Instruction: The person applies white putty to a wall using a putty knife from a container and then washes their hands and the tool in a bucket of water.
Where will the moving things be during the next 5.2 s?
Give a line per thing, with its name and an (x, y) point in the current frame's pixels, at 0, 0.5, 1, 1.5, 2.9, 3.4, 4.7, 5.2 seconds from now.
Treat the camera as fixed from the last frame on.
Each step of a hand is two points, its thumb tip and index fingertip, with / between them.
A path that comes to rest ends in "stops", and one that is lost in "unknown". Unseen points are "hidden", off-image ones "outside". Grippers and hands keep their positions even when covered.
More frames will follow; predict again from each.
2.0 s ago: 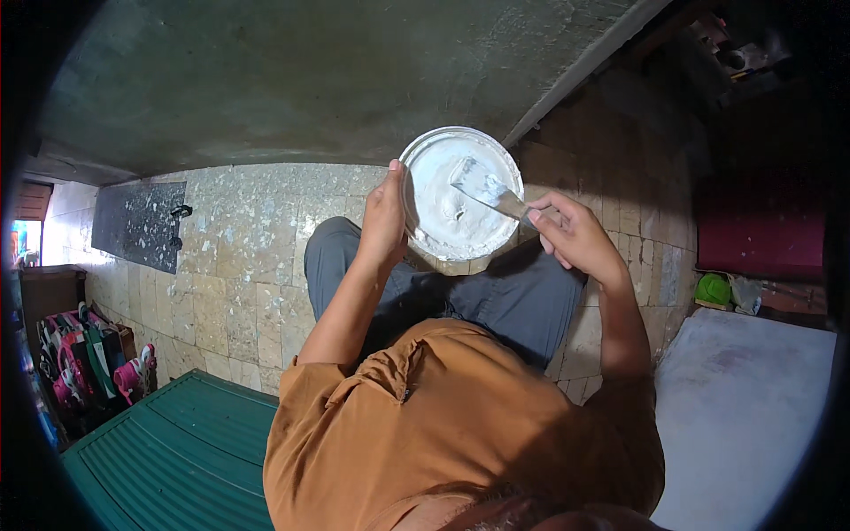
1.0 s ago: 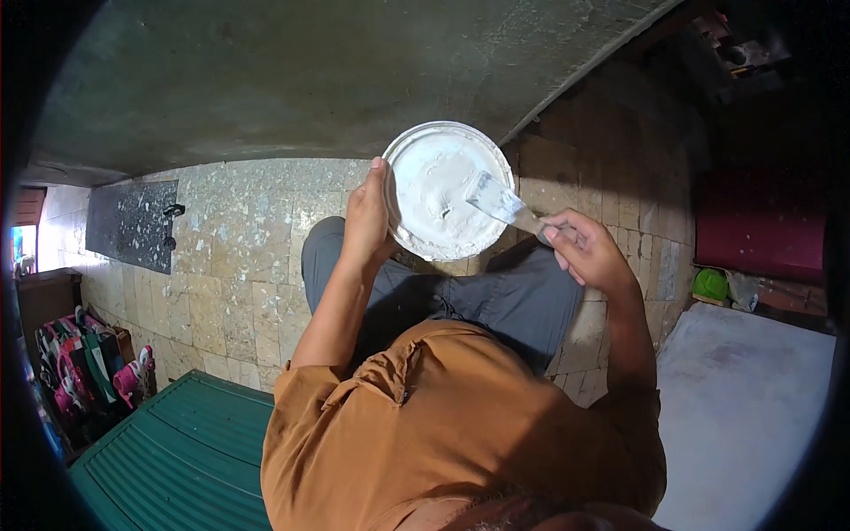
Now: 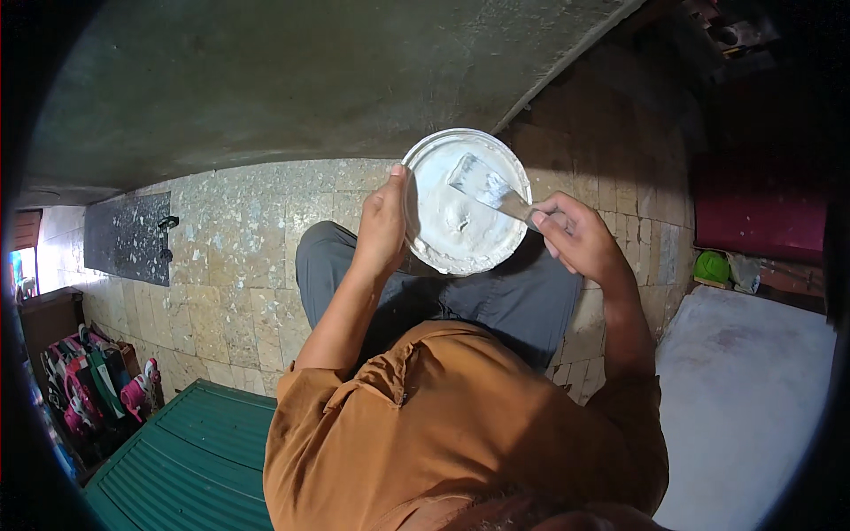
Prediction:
round white lid with putty: (465, 202) (432, 197) (411, 202) (410, 208) (406, 203) stops
putty knife with dark handle: (513, 204) (551, 165) (615, 44) (615, 23) (637, 27) (631, 22) (622, 15) (635, 14)
left hand: (393, 165)/(427, 179) (373, 175)/(400, 178) (360, 190)/(381, 188) stops
right hand: (542, 220)/(539, 222) (574, 192)/(562, 179) (616, 88)/(629, 57) (616, 60)/(622, 31) (628, 62)/(637, 36) (623, 54)/(634, 28) (613, 54)/(626, 26) (625, 52)/(638, 25)

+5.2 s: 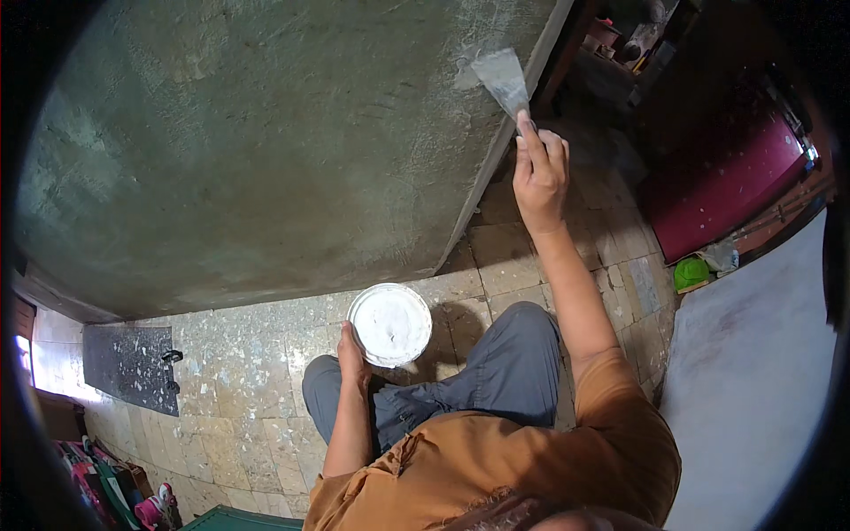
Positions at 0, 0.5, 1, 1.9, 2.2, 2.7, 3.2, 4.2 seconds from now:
putty knife with dark handle: (518, 108) (519, 173) (404, 318) (424, 321) (439, 305) (505, 194) (516, 105) (524, 88)
right hand: (521, 143)/(522, 117) (519, 207)/(516, 182) (424, 321)/(408, 310) (442, 324)/(430, 315) (458, 303)/(448, 300) (515, 233)/(505, 215) (529, 135)/(531, 109) (540, 117)/(541, 93)

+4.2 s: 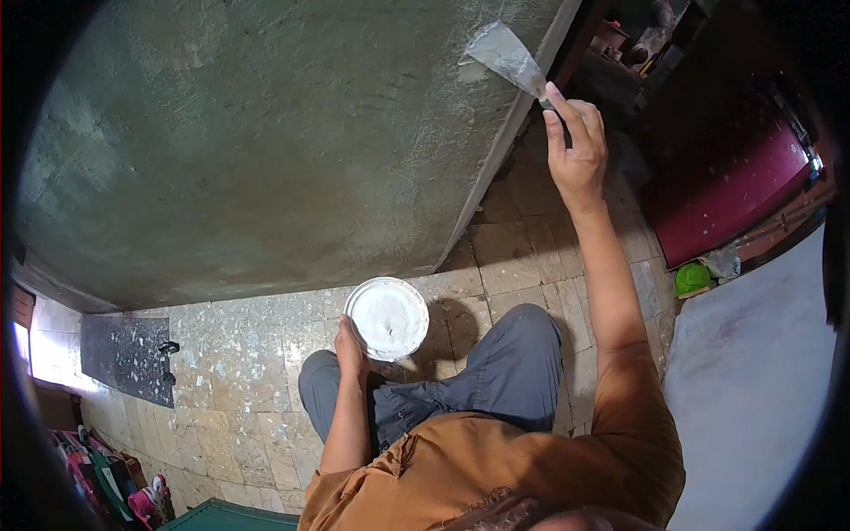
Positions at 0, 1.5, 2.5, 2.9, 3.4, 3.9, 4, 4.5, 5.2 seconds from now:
putty knife with dark handle: (534, 84) (519, 117) (514, 106) (503, 148) (500, 143) (494, 202) (494, 217) (427, 283) (421, 313)
right hand: (549, 113)/(551, 89) (531, 145)/(534, 120) (514, 141)/(527, 114) (503, 173)/(512, 151) (501, 169)/(511, 147) (498, 227)/(505, 206) (499, 240)/(506, 219) (446, 304)/(445, 282) (432, 324)/(434, 315)

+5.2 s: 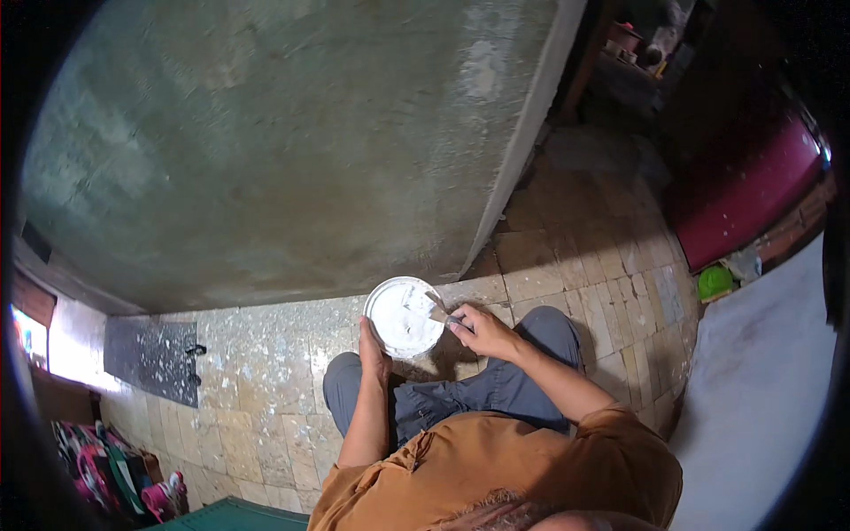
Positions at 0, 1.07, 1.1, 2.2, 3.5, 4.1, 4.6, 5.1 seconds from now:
round white lid with putty: (405, 317) (407, 316) (406, 314) (415, 303) (421, 312) (427, 316) (416, 312) (418, 316)
putty knife with dark handle: (442, 316) (439, 306) (438, 304) (444, 289) (461, 298) (452, 313) (440, 314) (433, 330)
left hand: (363, 317)/(381, 310) (368, 313)/(384, 303) (368, 313)/(383, 303) (374, 298)/(393, 290) (373, 306)/(393, 300) (380, 310)/(401, 305) (367, 310)/(389, 304) (371, 311)/(392, 307)
right hand: (453, 327)/(455, 318) (448, 312)/(442, 307) (449, 313)/(441, 307) (466, 304)/(456, 288) (485, 311)/(478, 297) (473, 318)/(461, 304) (464, 321)/(453, 306) (457, 330)/(444, 317)

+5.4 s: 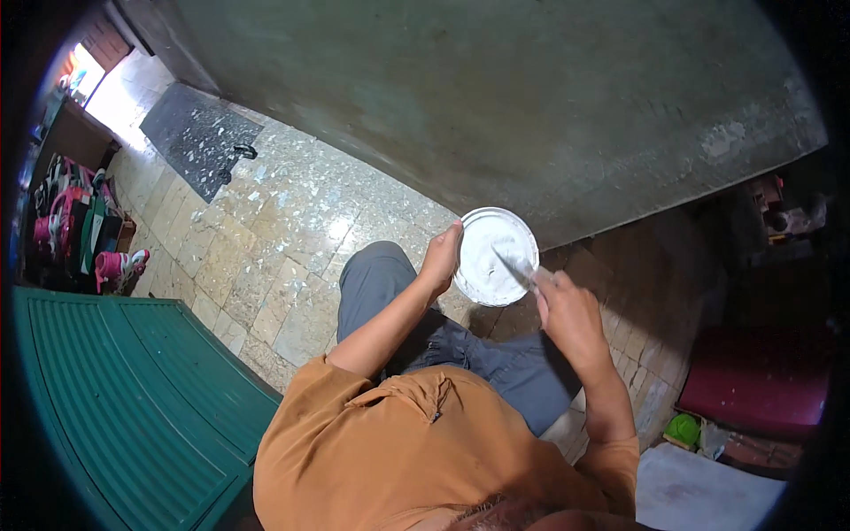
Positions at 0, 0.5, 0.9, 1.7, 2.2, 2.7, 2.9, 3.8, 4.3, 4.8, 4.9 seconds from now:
round white lid with putty: (494, 256) (488, 257) (490, 260) (475, 253) (488, 233) (714, 147) (772, 105) hidden hidden hidden hidden
putty knife with dark handle: (523, 279) (514, 294) (518, 293) (542, 263) (620, 204) hidden hidden hidden hidden hidden hidden
left hand: (457, 224)/(474, 232) (454, 226)/(469, 233) (456, 227)/(471, 238) (428, 225)/(448, 233) (401, 210)/(433, 219) outside/(579, 52) unknown
right hand: (541, 296)/(539, 278) (539, 305)/(538, 292) (542, 306)/(541, 295) (566, 275)/(555, 269) (670, 235)/(646, 224) unknown

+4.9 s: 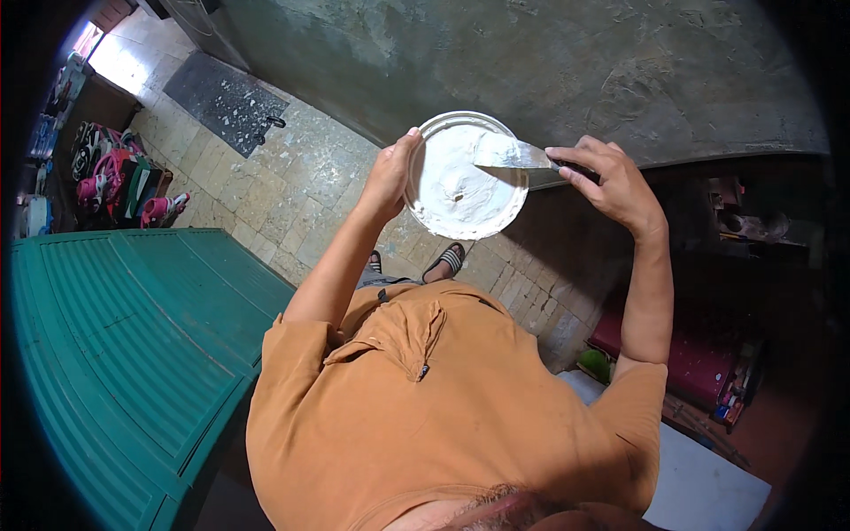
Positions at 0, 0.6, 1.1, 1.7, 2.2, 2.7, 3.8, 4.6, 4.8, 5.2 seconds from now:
round white lid with putty: (465, 175) (463, 171) (456, 174) (468, 195) (509, 247) (598, 306) (697, 274) (715, 224) (722, 219) (721, 217)
putty knife with dark handle: (537, 158) (523, 173) (512, 208) (527, 239) (556, 286) (629, 325) (695, 287) (729, 232) (734, 225) (728, 222)
left hand: (414, 130)/(437, 142) (411, 129)/(436, 140) (405, 131)/(426, 138) (429, 143)/(446, 157) (490, 192)/(496, 204) (608, 263)/(599, 270) (702, 248)/(697, 255) (718, 205)/(716, 209) (721, 205)/(719, 211) (723, 195)/(721, 203)
right hand: (564, 173)/(553, 152) (546, 192)/(539, 171) (525, 229)/(524, 207) (533, 271)/(546, 251) (559, 313)/(568, 300) (631, 339)/(631, 338) (700, 300)/(697, 295) (735, 239)/(731, 235) (736, 239)/(732, 236) (733, 228)/(728, 229)

